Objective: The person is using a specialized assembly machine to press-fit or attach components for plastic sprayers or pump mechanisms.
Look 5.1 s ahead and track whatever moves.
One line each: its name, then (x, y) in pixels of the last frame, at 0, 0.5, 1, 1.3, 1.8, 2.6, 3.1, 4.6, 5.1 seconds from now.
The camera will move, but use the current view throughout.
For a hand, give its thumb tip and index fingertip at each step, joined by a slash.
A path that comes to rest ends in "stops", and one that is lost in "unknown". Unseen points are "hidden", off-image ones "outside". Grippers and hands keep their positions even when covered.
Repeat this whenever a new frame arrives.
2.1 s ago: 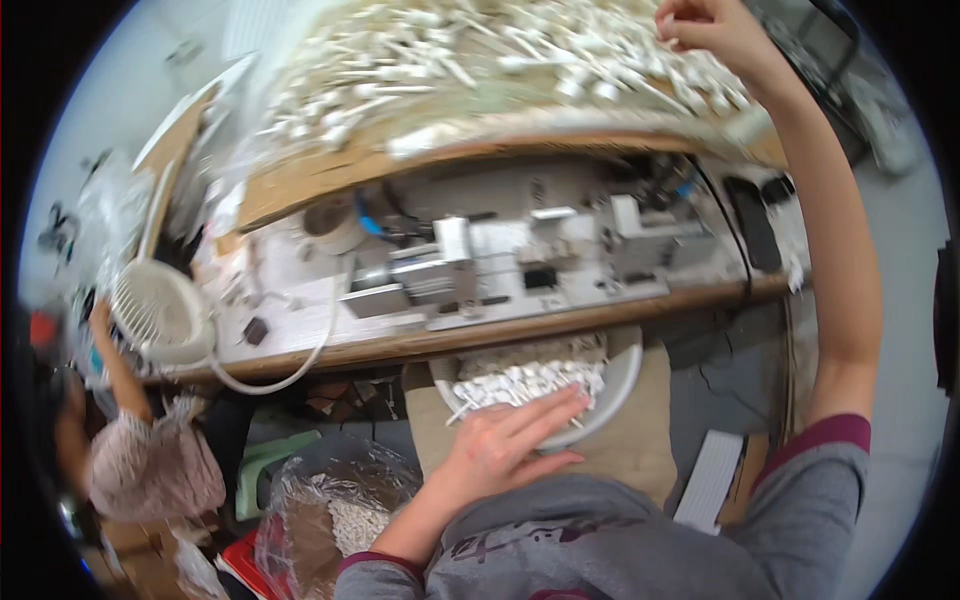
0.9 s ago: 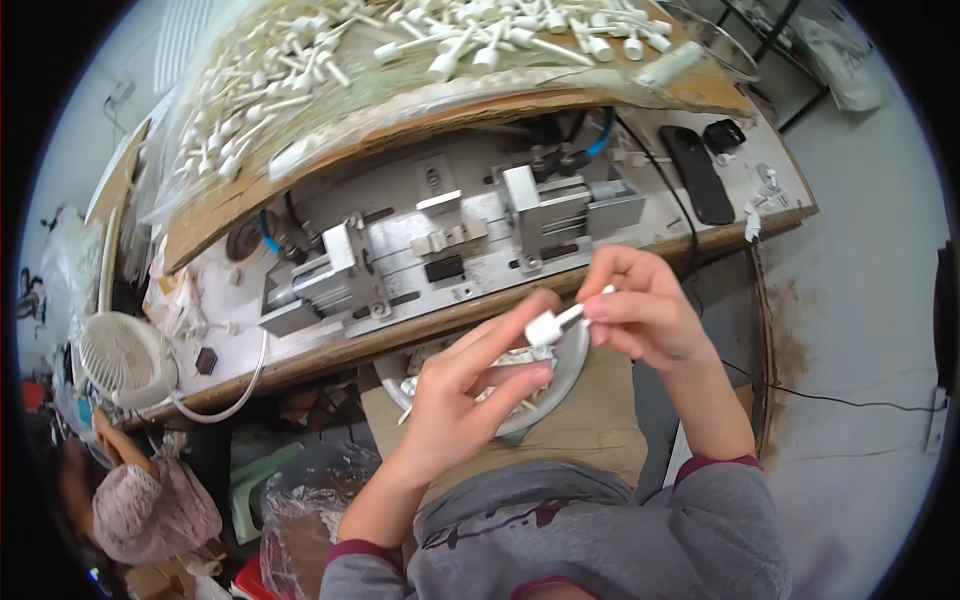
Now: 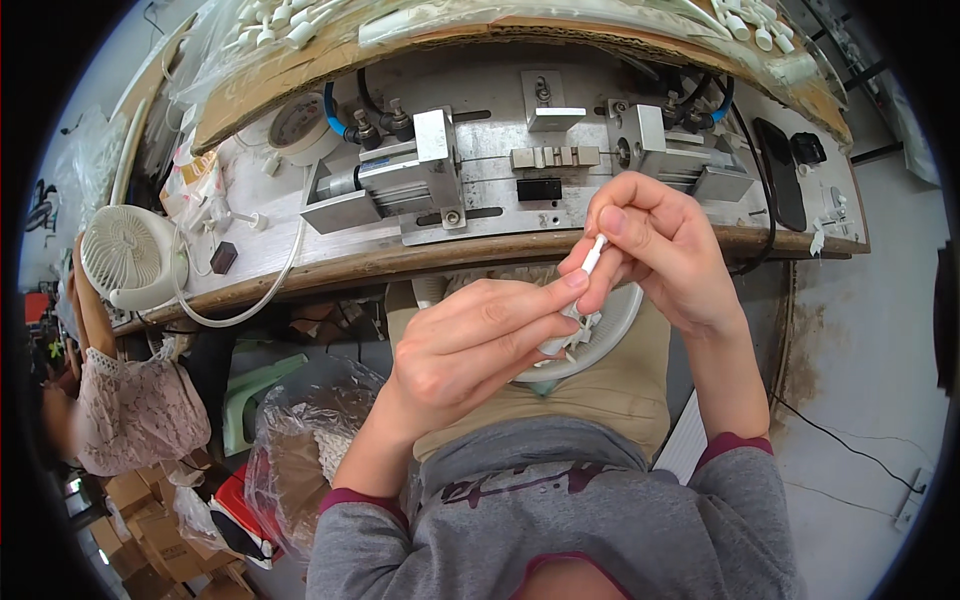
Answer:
white plastic nozzle: (586, 270) (568, 257) (540, 148) (540, 146) (518, 282) hidden hidden hidden hidden
white plastic nozzle: hidden hidden outside outside (549, 161) hidden hidden hidden hidden
white plastic nozzle: hidden hidden outside outside outside (535, 163) (542, 146) hidden hidden
white plastic nozzle: hidden hidden hidden hidden hidden hidden outside (627, 150) (536, 157)
white plastic nozzle: hidden hidden hidden hidden hidden hidden hidden (443, 17) (500, 136)
left hand: (554, 356)/(564, 313) (548, 330)/(552, 285) (547, 241)/(547, 210) (549, 234)/(550, 205) outside (541, 222)/(534, 185) (545, 237)/(546, 206) (450, 28)/outside (491, 207)/(505, 150)
right hand: (612, 209)/(591, 224) (578, 197)/(563, 187) outside outside (576, 246)/(569, 217) outside outside (603, 183)/(609, 126) (568, 234)/(565, 215)

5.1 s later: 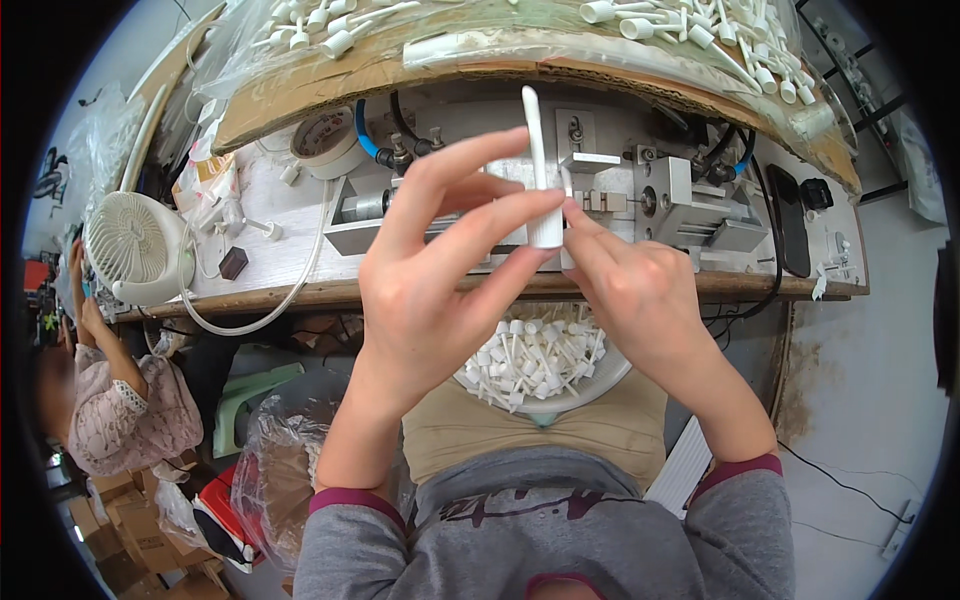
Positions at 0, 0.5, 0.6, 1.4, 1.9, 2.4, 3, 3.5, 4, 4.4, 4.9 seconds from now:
white plastic nozzle: (567, 198) (582, 236) (582, 236) hidden hidden hidden hidden hidden hidden hidden hidden
white plastic nozzle: (540, 177) (547, 236) (564, 227) (573, 211) hidden hidden hidden hidden hidden hidden hidden
white plastic nozzle: hidden hidden hidden (595, 269) (570, 188) (568, 222) hidden hidden hidden hidden hidden
white plastic nozzle: hidden hidden hidden (644, 184) (726, 215) (637, 285) (571, 191) hidden hidden hidden hidden
white plastic nozzle: hidden hidden hidden (622, 278) (669, 218) (724, 186) (682, 258) (571, 234) (568, 191) (550, 325) hidden
white plastic nozzle: hidden hidden hidden (645, 313) (786, 220) (750, 201) (716, 311) (699, 280) (644, 242) (570, 232) (571, 218)
left hand: (525, 248)/(550, 196) (534, 290)/(552, 250) (551, 293)/(568, 258) (591, 302)/(599, 237) (574, 274)/(575, 245) (604, 339)/(623, 275) (569, 274)/(578, 242) (572, 292)/(579, 257) (568, 272)/(572, 244) (537, 372)/(540, 345) (434, 318)/(428, 303)
right hand: (589, 276)/(589, 257) (666, 56)/(650, 22) (659, 21)/outside (633, 250)/(623, 221) (709, 212)/(700, 201) (711, 195)/(677, 204) (675, 251)/(683, 235) (626, 303)/(673, 218) (628, 289)/(643, 255) (582, 285)/(583, 266) (581, 299)/(584, 266)

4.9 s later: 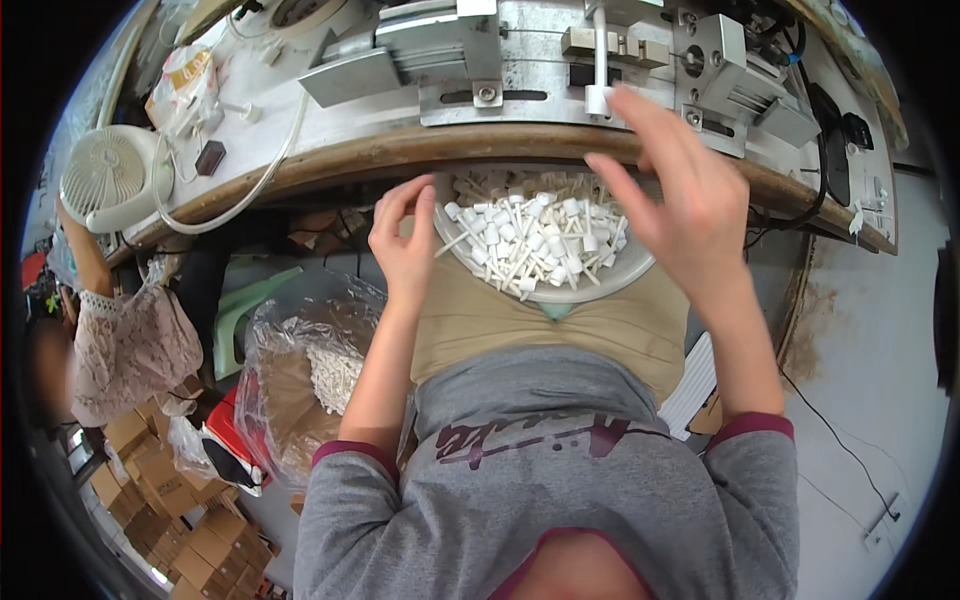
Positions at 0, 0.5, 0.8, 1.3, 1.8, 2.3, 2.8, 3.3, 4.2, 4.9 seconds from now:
round plastic basket of nozzles: (543, 232) (552, 225) (554, 219) (561, 218) (556, 226) stops
left hand: (435, 193)/(428, 178) (442, 198)/(428, 197) (452, 212)/(429, 199) (454, 239)/(433, 212) (478, 239)/(471, 196) (511, 266)/(516, 228) (544, 261)/(554, 226) (542, 271)/(551, 239) outside (606, 119)/(609, 67)
right hand: (611, 164)/(616, 121) (529, 240)/(484, 210) (532, 222)/(504, 167) (574, 262)/(558, 226) unknown

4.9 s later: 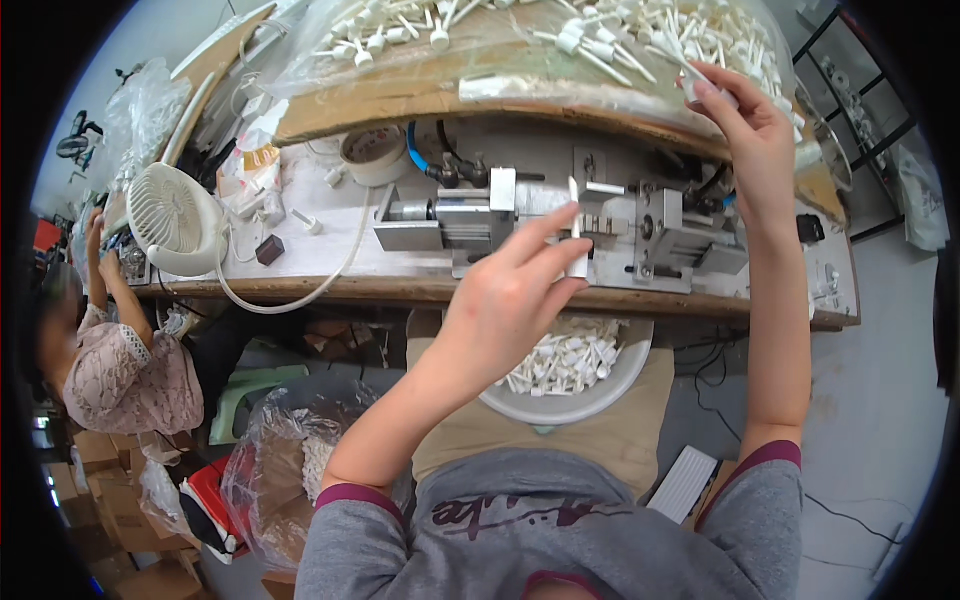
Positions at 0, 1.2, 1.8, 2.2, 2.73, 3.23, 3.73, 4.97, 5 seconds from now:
white plastic nozzle: (698, 76) (583, 237) (584, 211) (559, 322) hidden hidden hidden hidden hidden
white plastic nozzle: (691, 90) (673, 219) (668, 239) (580, 227) (571, 236) hidden hidden hidden hidden
white plastic nozzle: hidden hidden hidden (592, 55) (542, 84) (575, 218) (586, 208) hidden hidden
white plastic nozzle: hidden hidden hidden hidden hidden (581, 58) (638, 37) (582, 219) (581, 220)
left hand: (581, 283)/(584, 248) (582, 286)/(591, 253) (592, 274)/(598, 235) (584, 51)/(579, 35) (544, 109)/(534, 87) (575, 287)/(578, 262) (580, 288)/(583, 262) (570, 289)/(579, 261) (571, 287)/(580, 260)
right hand: (702, 87)/(691, 68) (663, 259)/(682, 237) (641, 290)/(663, 258) (583, 290)/(588, 276) (602, 137)/(619, 124) (582, 65)/(586, 44) (624, 43)/(623, 30) (640, 291)/(648, 267) (641, 297)/(648, 272)

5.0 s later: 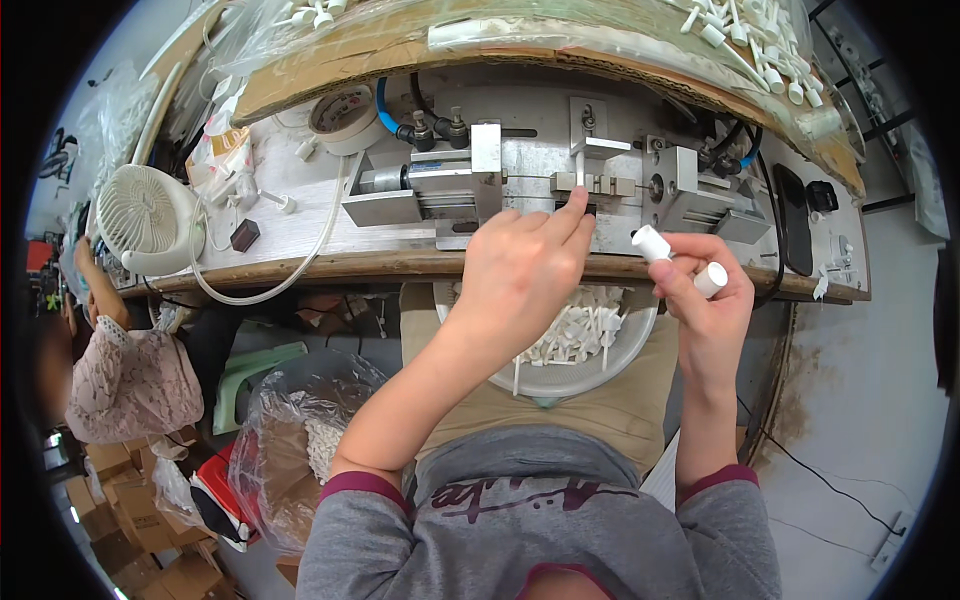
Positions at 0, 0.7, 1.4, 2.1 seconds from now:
white plastic nozzle: (581, 178) (577, 286) hidden hidden
white plastic nozzle: (653, 246) (576, 189) (578, 172) hidden
white plastic nozzle: (708, 280) (720, 249) (714, 239) (576, 182)
left hand: (570, 254)/(580, 224) (565, 243)/(580, 205) (575, 255)/(587, 222) (607, 5)/outside
right hand: (651, 267)/(659, 238) (702, 249)/(694, 201) (690, 287)/(714, 236) (580, 255)/(581, 229)

